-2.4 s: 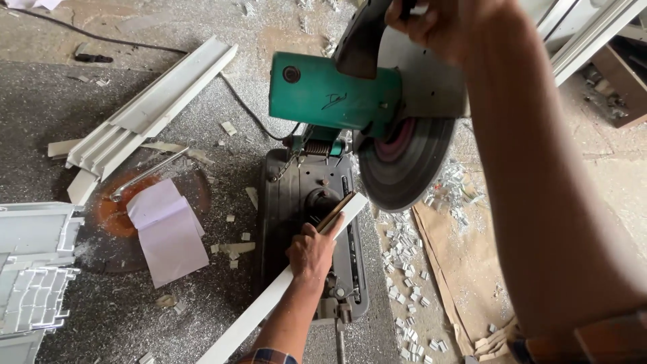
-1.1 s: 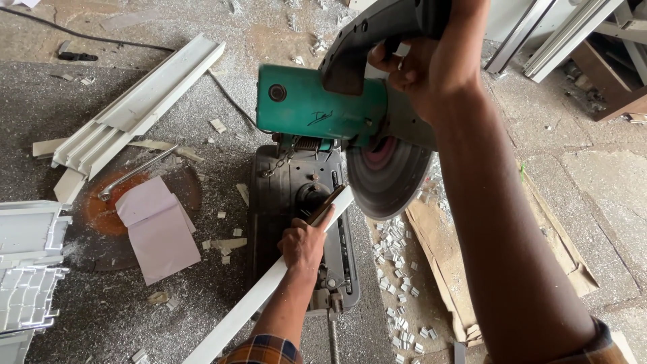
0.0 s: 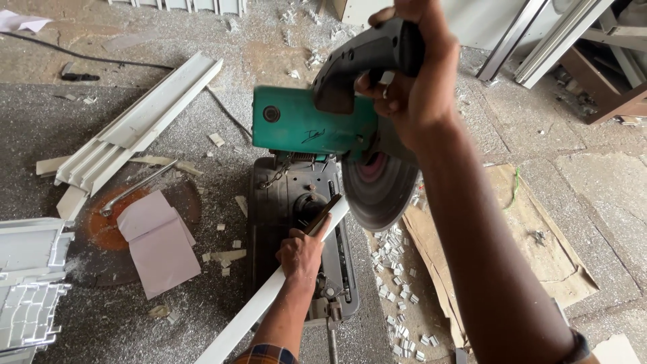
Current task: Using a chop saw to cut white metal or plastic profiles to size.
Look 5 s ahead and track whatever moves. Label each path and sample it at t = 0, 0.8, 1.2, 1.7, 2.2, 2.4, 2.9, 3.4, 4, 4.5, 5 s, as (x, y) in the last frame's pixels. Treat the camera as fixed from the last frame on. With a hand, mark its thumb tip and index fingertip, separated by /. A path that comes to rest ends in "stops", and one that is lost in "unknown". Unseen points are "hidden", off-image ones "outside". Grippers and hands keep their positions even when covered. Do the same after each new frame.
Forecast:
white ribbed profile: (265, 292) (269, 282) (268, 286) (266, 287) (266, 287) (269, 283) (263, 291) (258, 301) (253, 308) (254, 310) (256, 299)
green chop saw: (342, 129) (360, 137) (354, 143) (349, 145) (346, 156) (352, 157) (339, 165) (329, 175) (328, 190) (329, 199) (331, 167)
left hand: (320, 244)/(325, 211) (320, 242)/(324, 211) (320, 242)/(325, 210) (319, 242)/(325, 210) (319, 242)/(325, 211) (320, 241)/(326, 210) (314, 240)/(324, 210) (312, 240)/(324, 210) (311, 239)/(325, 210) (305, 236)/(325, 209) (314, 240)/(323, 211)
right hand: (409, 9)/(379, 25) (406, 76)/(377, 72) (404, 107)/(373, 95) (400, 123)/(373, 108) (396, 163)/(373, 141) (400, 175)/(375, 149) (392, 204)/(370, 172) (391, 236)/(370, 195) (379, 286)/(365, 237) (372, 322)/(361, 273) (403, 204)/(378, 183)

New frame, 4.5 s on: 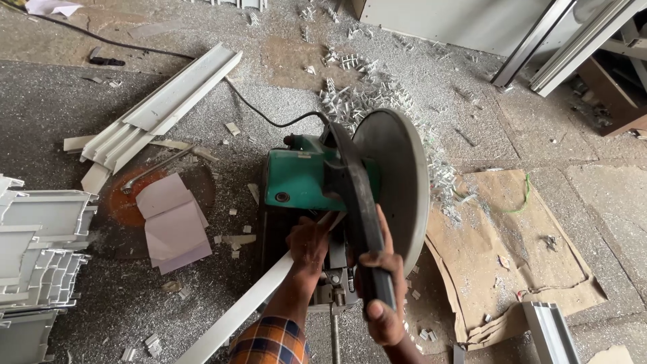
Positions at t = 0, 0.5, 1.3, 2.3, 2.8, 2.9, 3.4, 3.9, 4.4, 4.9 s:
white ribbed profile: (263, 289) (265, 279) (287, 265) outside (87, 132) (145, 156) (303, 250) (312, 361) (341, 309) (335, 310)
green chop saw: (342, 187) (345, 158) (400, 130) stops
left hand: (315, 224)/(335, 200) (323, 229)/(333, 202) (315, 237)/(299, 218) outside/(232, 360) unknown
right hand: (374, 301)/(366, 258) (411, 197)/(388, 176) (517, 160)/(549, 117) (432, 338)/(408, 254) (263, 332)/(286, 271) (269, 315)/(307, 259) (460, 307)/(301, 260) (373, 337)/(419, 215) (385, 361)/(443, 265) outside/(544, 257)

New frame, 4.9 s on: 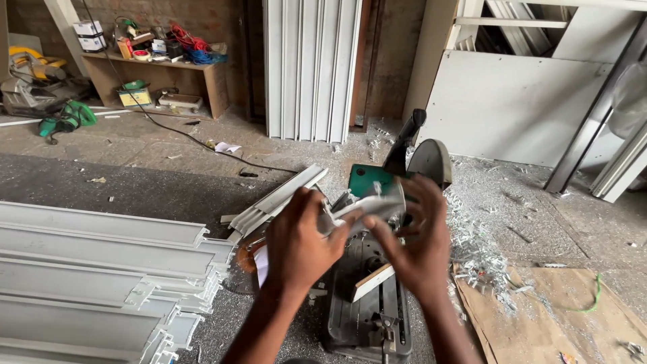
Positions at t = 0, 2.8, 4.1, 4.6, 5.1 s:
white ribbed profile: (359, 210) (346, 323) stops
green chop saw: (396, 178) (405, 195) (397, 204) (392, 205) (392, 205)
left hand: (353, 217)/(331, 208) (383, 299)/(392, 275) (378, 295)/(392, 272) (377, 296)/(393, 272) (383, 296)/(393, 272)
right hand: (364, 225)/(404, 186) (419, 114)/(413, 123) (429, 136)/(410, 154) (415, 147)/(402, 156) (415, 146)/(402, 155)

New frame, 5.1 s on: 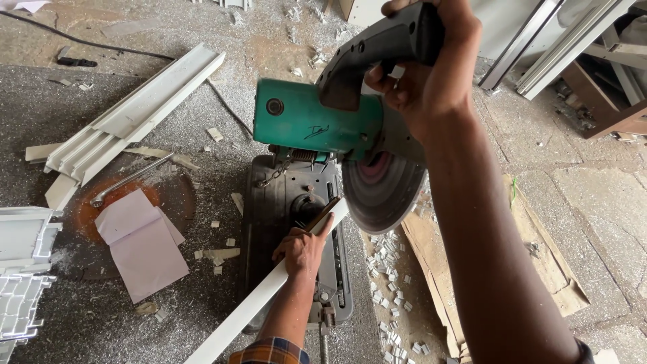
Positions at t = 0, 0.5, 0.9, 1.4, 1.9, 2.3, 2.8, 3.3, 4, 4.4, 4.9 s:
green chop saw: (344, 125) (344, 126) (344, 126) (346, 126) (349, 130) (350, 135) (351, 141) (349, 149) (345, 157) (344, 163) (341, 171)
right hand: outside/(392, 17) outside/(392, 16) outside/(390, 17) outside/(390, 19) (423, 16)/(391, 32) (425, 43)/(390, 46) (425, 69)/(394, 70) (423, 105)/(391, 93) (418, 144)/(391, 123) (411, 176)/(385, 149) (407, 205)/(385, 173)

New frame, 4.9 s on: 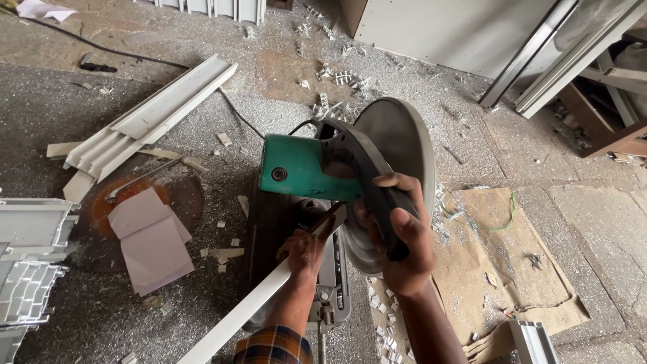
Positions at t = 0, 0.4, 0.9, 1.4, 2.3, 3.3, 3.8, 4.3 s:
white ribbed profile: (263, 290) (259, 296) (256, 299) (258, 301) (261, 298) (290, 275) outside hidden
green chop saw: (342, 177) (338, 181) (336, 187) (335, 196) (336, 202) (375, 125) stops
left hand: (311, 235)/(333, 210) (309, 239)/(331, 211) (309, 241)/(331, 213) (310, 240)/(332, 212) (314, 241)/(323, 216) (311, 230)/(289, 232) outside unknown
right hand: (399, 211)/(382, 181) (396, 234)/(377, 196) (388, 263)/(371, 222) (373, 296)/(364, 251) (376, 315)/(361, 272) (497, 248)/(487, 226) outside/(352, 361) unknown

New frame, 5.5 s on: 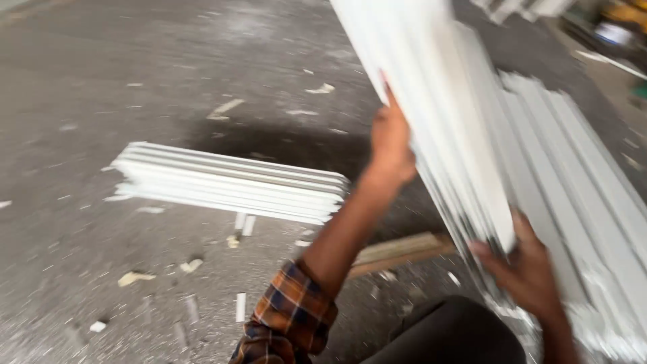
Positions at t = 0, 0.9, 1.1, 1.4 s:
white ribbed profile: (440, 131) (289, 189) (275, 180) (264, 177)
left hand: (386, 81)/(420, 93) (249, 182)/(258, 200) (238, 176)/(239, 195) (229, 173)/(227, 192)
right hand: (487, 245)/(508, 217) (329, 221)/(330, 190) (319, 211)/(319, 182) (308, 207)/(309, 180)

